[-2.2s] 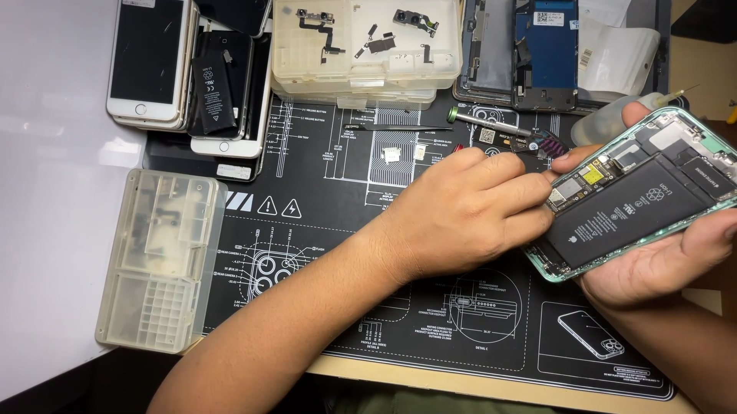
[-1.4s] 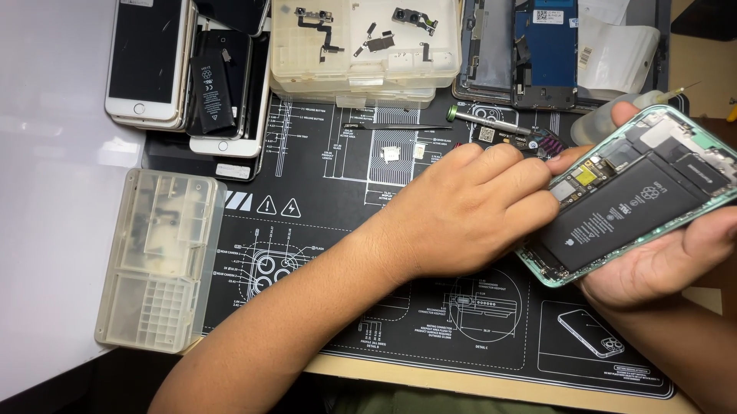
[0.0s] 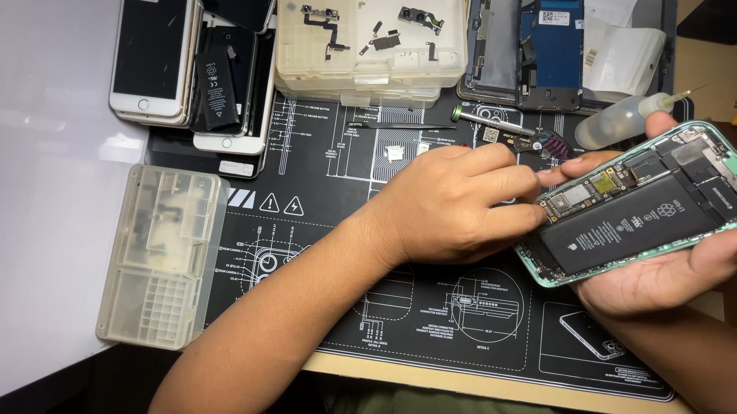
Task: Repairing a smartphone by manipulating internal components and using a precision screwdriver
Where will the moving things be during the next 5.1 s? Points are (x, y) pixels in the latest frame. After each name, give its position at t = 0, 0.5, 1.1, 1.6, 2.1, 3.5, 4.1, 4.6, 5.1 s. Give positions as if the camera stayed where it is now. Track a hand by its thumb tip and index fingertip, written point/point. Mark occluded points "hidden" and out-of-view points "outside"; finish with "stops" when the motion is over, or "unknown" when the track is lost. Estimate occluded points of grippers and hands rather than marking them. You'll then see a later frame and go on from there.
opened mint-green smartphone: (628, 204) (624, 204) (613, 203) (579, 203) (547, 204) (561, 207) (553, 214) (555, 212) (493, 225)
left hand: (528, 202)/(533, 211) (532, 207)/(518, 211) (516, 211)/(516, 202) (511, 190)/(525, 190) (476, 163)/(502, 171) (476, 214)/(465, 209) (474, 222)/(484, 210) (471, 210)/(475, 202) (446, 193)/(485, 187)
right hand: (736, 247)/(653, 119) (722, 231)/(630, 115) (703, 209)/(612, 123) (638, 200)/(620, 133) (617, 206)/(612, 147) (618, 188)/(593, 136) (602, 189)/(574, 138) (608, 190)/(579, 136) (539, 218)/(559, 149)

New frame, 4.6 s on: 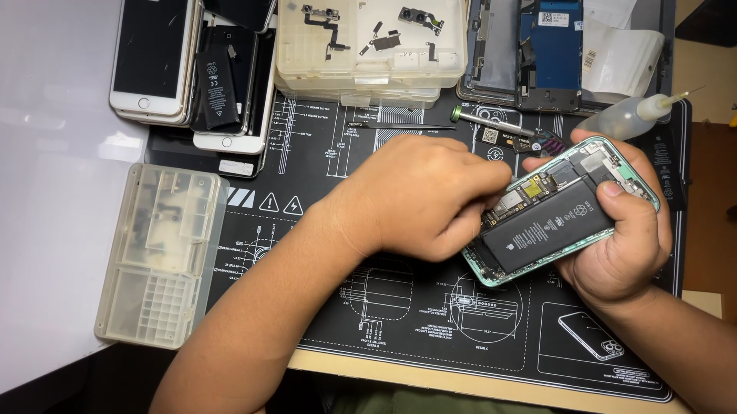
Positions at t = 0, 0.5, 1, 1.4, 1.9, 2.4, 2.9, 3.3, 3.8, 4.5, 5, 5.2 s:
opened mint-green smartphone: (555, 213) (493, 226) (460, 240) (453, 247) (447, 254) (440, 261) (439, 263) (439, 264) (440, 266) (443, 267) stops
left hand: (471, 210)/(476, 202) (446, 193)/(485, 188) (450, 204)/(468, 207) (442, 214)/(444, 212) (423, 206)/(441, 216) (420, 213)/(432, 225) (430, 228)/(427, 228) (436, 226)/(430, 231) (434, 229)/(435, 233) (440, 234)/(445, 228) (447, 235)/(448, 228) (449, 233)/(450, 229)
right hand: (608, 190)/(579, 136) (540, 218)/(559, 149) (524, 209)/(510, 203) (515, 228)/(500, 225) (504, 231)/(489, 225) (497, 240)/(476, 228) (498, 248)/(462, 233) (490, 248)/(472, 239) (496, 252)/(471, 236) (514, 255)/(459, 241) (501, 250)/(465, 242) (495, 247)/(471, 239)

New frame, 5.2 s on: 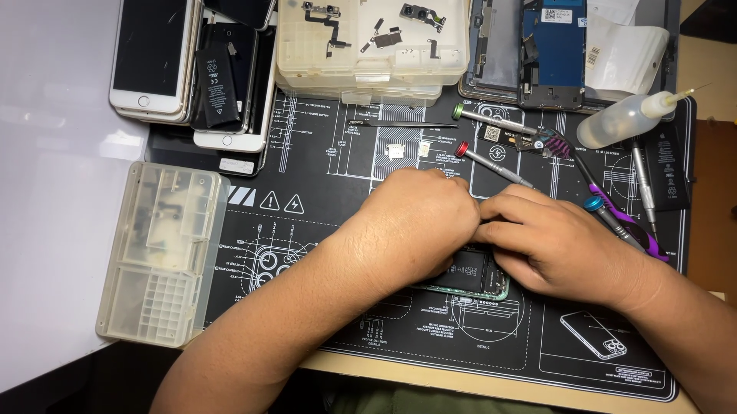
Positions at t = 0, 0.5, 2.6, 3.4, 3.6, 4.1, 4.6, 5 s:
left hand: (452, 231)/(452, 226) (448, 221)/(452, 231) (453, 236)/(453, 231) (432, 226)/(439, 236) (433, 226)/(441, 233) (431, 223)/(439, 232) (416, 197)/(415, 200) (405, 209)/(390, 199)
right hand: (498, 245)/(473, 237) (498, 251)/(483, 240) (474, 250)/(473, 241) (475, 249)/(469, 247) (474, 249)/(470, 248) (474, 250)/(469, 247) (474, 251)/(469, 242) (457, 298)/(457, 224)

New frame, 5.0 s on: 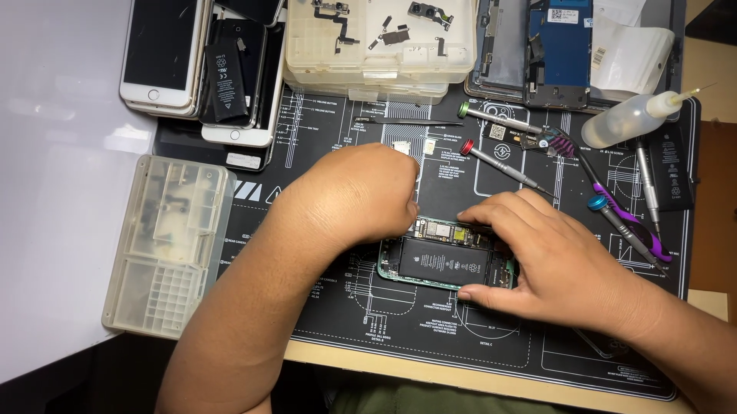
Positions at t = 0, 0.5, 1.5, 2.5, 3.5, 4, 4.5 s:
red-capped precision screwdriver: (502, 167) (502, 167) (502, 167) (502, 167) (454, 304) (450, 295) (441, 294)
left hand: (411, 206)/(396, 196) (406, 223)/(422, 236) (416, 226)/(413, 230) (414, 219)/(407, 227) stops
right hand: (461, 295)/(462, 221) (464, 287)/(458, 221) (464, 285)/(457, 224) (511, 171)/(513, 151) (470, 333)/(436, 295) (463, 299)/(431, 284) (449, 311)/(423, 298)

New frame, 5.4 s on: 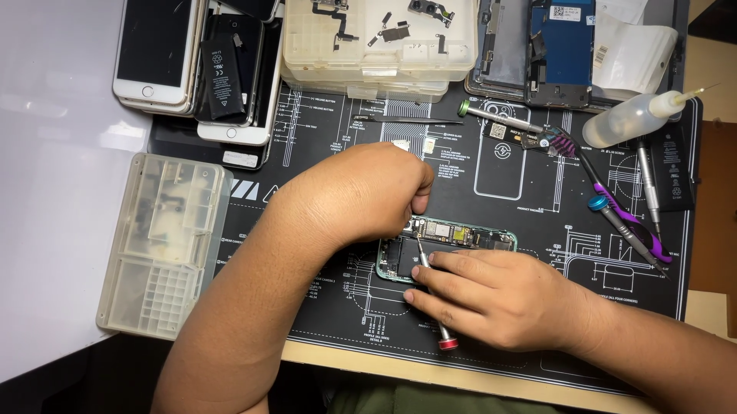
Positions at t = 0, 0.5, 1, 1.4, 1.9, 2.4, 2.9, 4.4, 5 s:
red-capped precision screwdriver: (434, 296) (435, 293) (443, 296) (457, 283) (457, 283) (473, 277) (464, 276) (542, 273) (545, 270)
left hand: (392, 202)/(411, 217) (393, 200)/(411, 217) (394, 200)/(411, 215) (390, 199)/(410, 215) (390, 199)/(410, 214) (395, 200)/(411, 214) (396, 200)/(410, 213) (390, 213)/(401, 226) (396, 217)/(407, 230)
right hand: (445, 310)/(413, 295) (443, 307)/(418, 294) (457, 305)/(421, 291) (478, 296)/(434, 270) (474, 301)/(434, 269) (468, 287)/(446, 266) (475, 288)/(440, 265) (537, 283)/(509, 258) (535, 268)/(514, 253)

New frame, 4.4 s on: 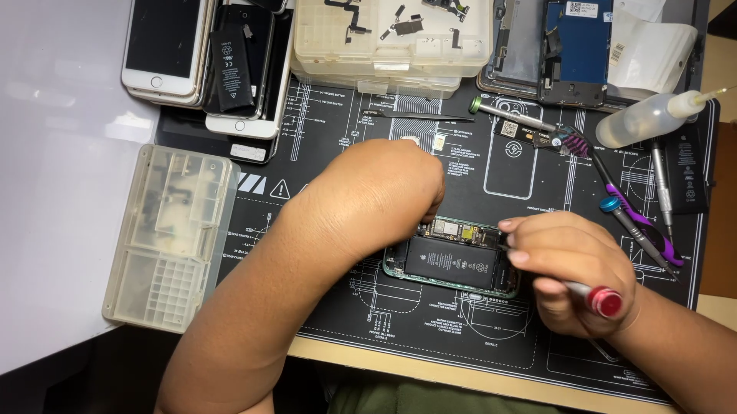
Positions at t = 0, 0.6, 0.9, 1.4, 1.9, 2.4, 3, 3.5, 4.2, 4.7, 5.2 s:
opened mint-green smartphone: (451, 255) (453, 256) (454, 256) (454, 258) (454, 259) (453, 255) (464, 263) (466, 265) (601, 139) (638, 161) (669, 163)
red-capped precision screwdriver: (555, 274) (558, 270) (556, 269) (553, 269) (554, 271) (522, 198) (486, 181) (476, 180) hidden hidden hidden
left hand: (399, 210)/(410, 223) (405, 214)/(415, 227) (405, 208)/(415, 224) (417, 211)/(425, 227) (417, 211)/(426, 229) (411, 205)/(423, 203) (448, 259)/(467, 207) (452, 272)/(469, 217) (574, 244)/(554, 126) (549, 179)/(599, 100) (552, 192)/(539, 190)
right hand: (550, 283)/(520, 258) (547, 268)/(525, 253) (545, 270)/(520, 255) (542, 271)/(516, 256) (542, 272)/(517, 257) (524, 206)/(523, 189) (499, 189)/(491, 180) (498, 181)/(478, 178) (701, 294)/(623, 133) (717, 180)/(598, 99) outside/(582, 134)

